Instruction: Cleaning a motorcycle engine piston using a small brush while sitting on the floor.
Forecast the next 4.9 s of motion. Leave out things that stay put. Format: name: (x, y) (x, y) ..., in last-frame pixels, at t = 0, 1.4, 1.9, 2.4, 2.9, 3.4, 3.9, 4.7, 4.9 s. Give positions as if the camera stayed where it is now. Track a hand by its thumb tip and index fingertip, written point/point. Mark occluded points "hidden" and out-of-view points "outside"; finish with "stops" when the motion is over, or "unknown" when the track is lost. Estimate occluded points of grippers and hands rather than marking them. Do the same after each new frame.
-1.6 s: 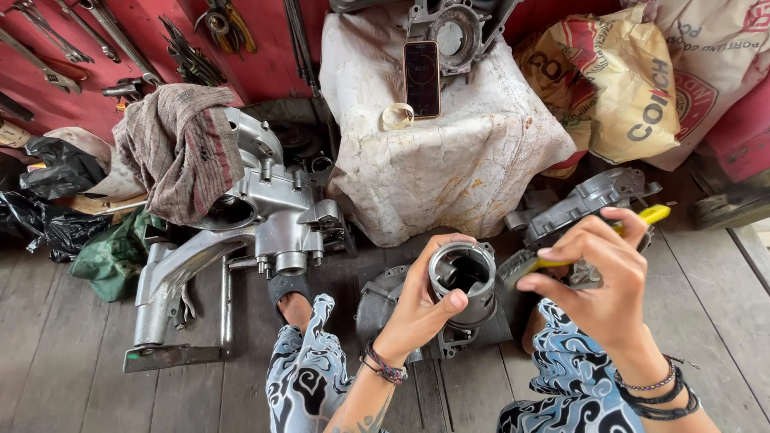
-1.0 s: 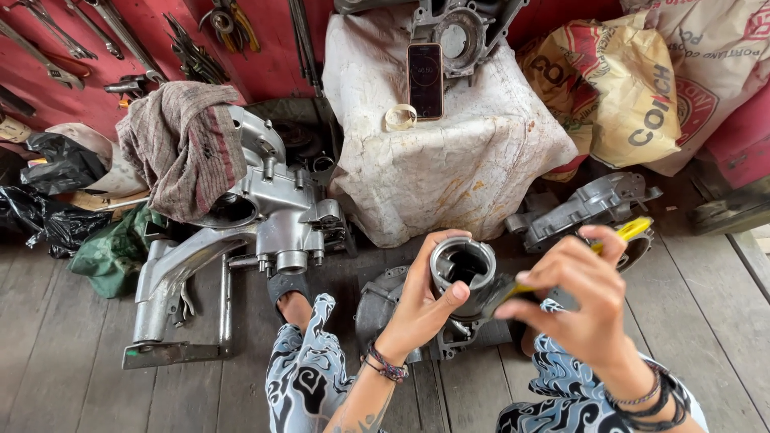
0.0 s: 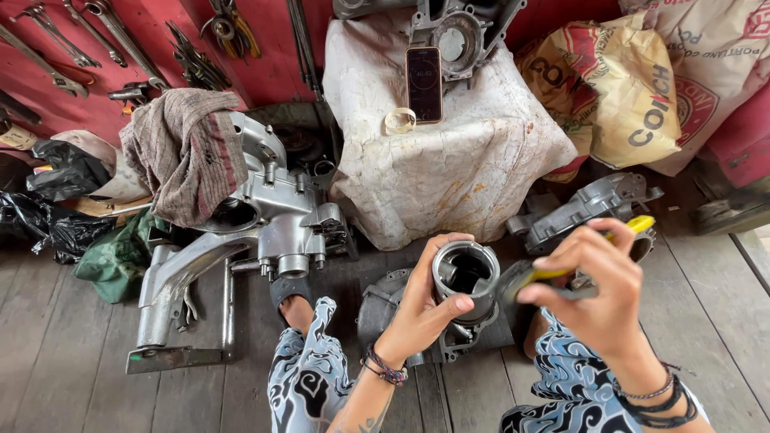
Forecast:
silver metal piston: (466, 278) (478, 270) (463, 275) (463, 273) (453, 268) (449, 261) (439, 257) (436, 269) (428, 274)
small yellow-handled brush: (573, 261) (556, 273) (549, 279) (553, 264) (539, 270) (543, 259) (520, 284) (531, 275) (532, 274)
left hand: (478, 304)/(468, 242) (467, 267)/(465, 221) (452, 269)/(464, 219) (441, 255)/(459, 221) (436, 257)/(456, 223) (434, 251)/(449, 216) (424, 254)/(431, 210) (399, 260)/(442, 218) (417, 289)/(437, 220)
right hand: (512, 297)/(535, 275) (503, 327)/(525, 222) (530, 285)/(533, 268) (502, 284)/(520, 273) (484, 297)/(521, 289) (492, 277)/(523, 276) (473, 302)/(511, 295) (487, 302)/(518, 298) (485, 297)/(514, 296)

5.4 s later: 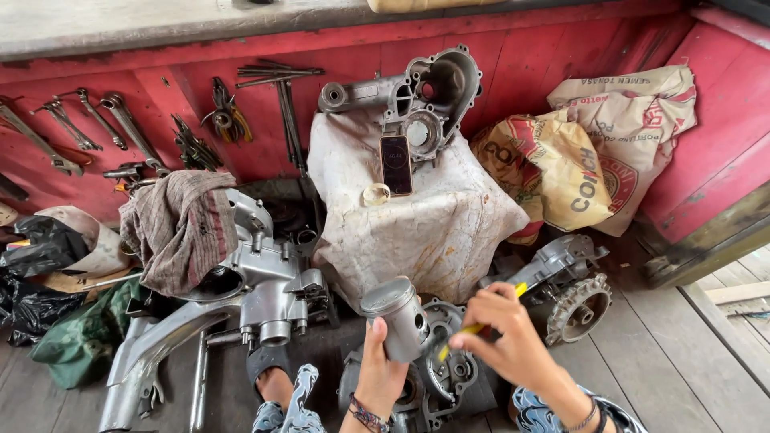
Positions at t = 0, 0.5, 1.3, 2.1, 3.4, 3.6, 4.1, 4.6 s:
silver metal piston: (396, 316) (408, 312) (399, 309) (403, 315) (407, 310) (407, 308) (419, 321) (440, 335)
small yellow-handled brush: (479, 325) (478, 332) (485, 320) (499, 313) (494, 328) (502, 317) (528, 299) (507, 368)
left hand: (381, 321)/(397, 291) (392, 316)/(406, 273) (406, 327)/(398, 277) (405, 333)/(401, 282) (405, 323)/(400, 287) (404, 322)/(401, 289) (394, 326)/(427, 291) (426, 337)/(434, 304)
right hand: (447, 343)/(471, 342) (446, 347)/(468, 346) (449, 338)/(473, 336) (458, 338)/(482, 330) (447, 346)/(471, 339) (452, 340)/(476, 334) (543, 317)/(518, 300) (460, 360)/(463, 347)

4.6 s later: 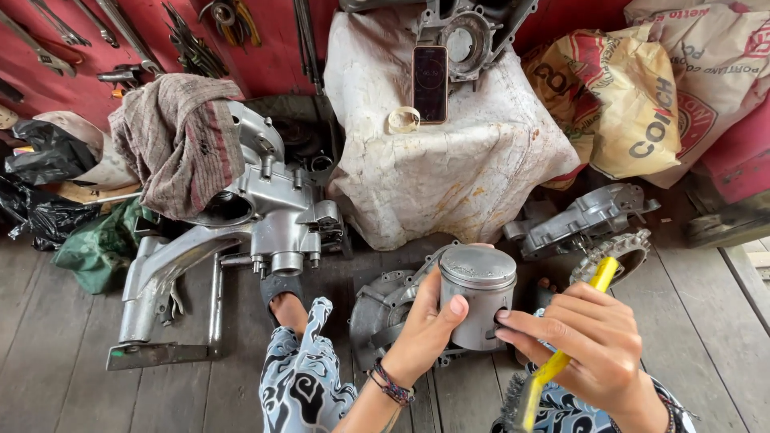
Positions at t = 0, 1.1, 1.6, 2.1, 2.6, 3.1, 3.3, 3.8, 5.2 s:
silver metal piston: (478, 296) (468, 285) (457, 284) (465, 287) (479, 292) (476, 294) (473, 293) (472, 293) (465, 284)
small yellow-handled brush: (563, 349) (578, 289) (578, 291) (605, 279) (580, 295) (577, 293) (574, 293) (586, 292) (575, 290)
left hand: (464, 301)/(472, 257) (459, 293)/(466, 239) (467, 304)/(454, 238) (454, 294)/(466, 241) (478, 304)/(480, 246) (471, 301)/(482, 252) (469, 299)/(479, 250) (469, 298)/(478, 249) (458, 287)/(464, 246)
right hand: (502, 329)/(509, 317) (516, 322)/(559, 297) (505, 331)/(555, 308) (525, 305)/(573, 287) (521, 322)/(564, 295) (518, 325)/(561, 297) (512, 331)/(561, 306) (520, 323)/(568, 301) (511, 325)/(555, 301)

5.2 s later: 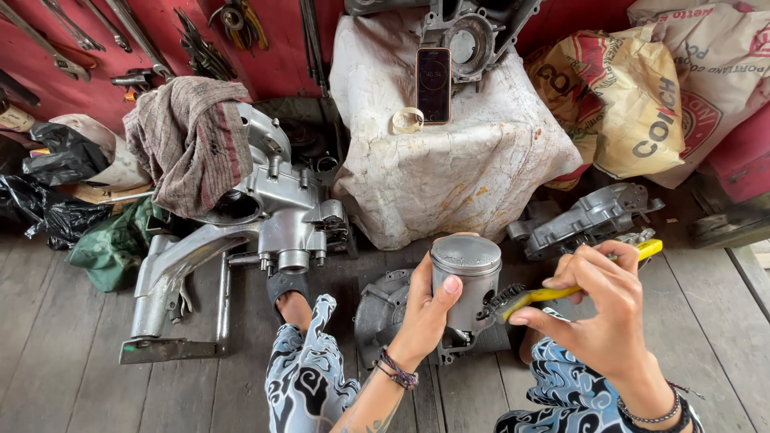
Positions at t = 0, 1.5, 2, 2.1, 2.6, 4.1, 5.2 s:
silver metal piston: (466, 280) (478, 286) (483, 292) (479, 286) (484, 277) (482, 286) (478, 276)
small yellow-handled brush: (573, 285) (582, 274) (580, 290) (582, 274) (593, 273) (603, 269) (588, 276)
left hand: (459, 282)/(465, 244) (456, 283)/(461, 228) (462, 293)/(459, 226) (470, 292)/(459, 224) (510, 314)/(470, 232) (500, 316)/(475, 232) (462, 276)/(474, 228)
right hand: (511, 320)/(553, 296) (523, 301)/(567, 284) (521, 317)/(570, 295) (524, 302)/(573, 286) (523, 300)/(569, 286) (527, 298)/(576, 284) (513, 307)/(558, 288)

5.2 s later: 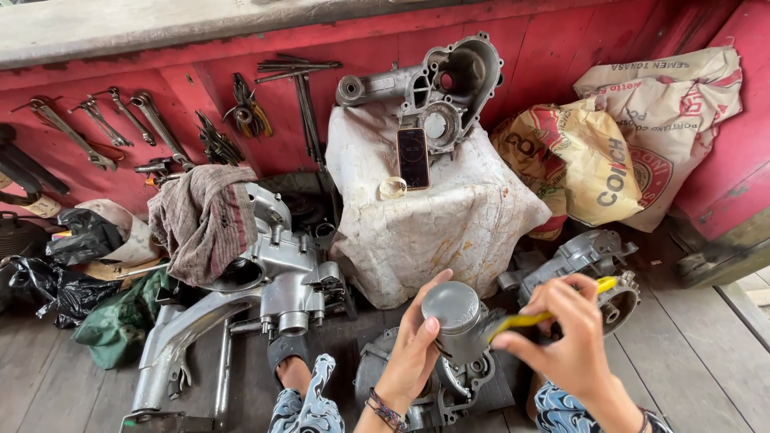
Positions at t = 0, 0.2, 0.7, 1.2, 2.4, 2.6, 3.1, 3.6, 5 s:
silver metal piston: (457, 320) (453, 314) (447, 315) (455, 318) (443, 314) (441, 312) (450, 318) (448, 318) (436, 312)
small yellow-handled brush: (547, 313) (554, 302) (537, 319) (540, 326) (520, 336) (537, 317) (545, 313) (525, 333) (519, 337)
left hand: (442, 318)/(452, 279) (443, 329)/(437, 290) (460, 334)/(449, 285) (440, 323)/(455, 285) (458, 331)/(442, 287) (452, 331)/(441, 284) (456, 335)/(455, 294) (451, 331)/(445, 290) (416, 317)/(431, 283)
right hand: (488, 345)/(525, 326) (491, 338)/(527, 317) (481, 347)/(518, 327) (483, 355)/(522, 336) (463, 363)/(498, 346) (475, 351)/(512, 332) (491, 353)/(526, 330) (475, 364)/(509, 341) (466, 373)/(501, 348)

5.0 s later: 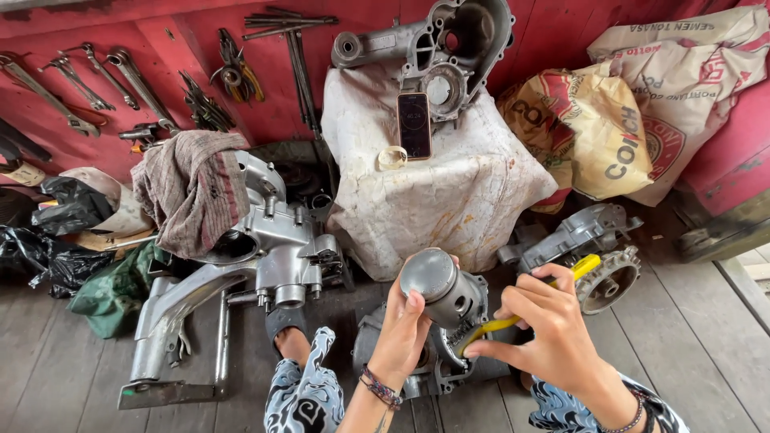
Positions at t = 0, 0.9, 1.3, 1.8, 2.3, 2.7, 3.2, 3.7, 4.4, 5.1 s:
silver metal piston: (438, 286) (439, 284) (437, 283) (436, 286) (440, 288) (443, 296) (450, 297) (473, 281) (459, 292) (445, 285)
small yellow-handled brush: (525, 313) (541, 298) (541, 297) (550, 288) (537, 301) (573, 278) (540, 266) (537, 272) (541, 281) (535, 286)
left hand: (417, 292)/(433, 255) (422, 294)/(426, 257) (420, 291)/(419, 260) (416, 291)/(431, 261) (415, 295)/(438, 266) (410, 297)/(448, 268) (414, 287)/(444, 253) (433, 283)/(453, 267) (454, 314)/(439, 268) (436, 301)/(428, 266)
right hand: (467, 348)/(506, 323) (478, 332)/(519, 312) (468, 330)/(510, 315) (479, 324)/(518, 308) (479, 336)/(517, 315) (501, 306)/(538, 292) (524, 311)/(518, 278) (490, 305)/(499, 262) (514, 284)/(509, 283) (498, 307)/(518, 311)

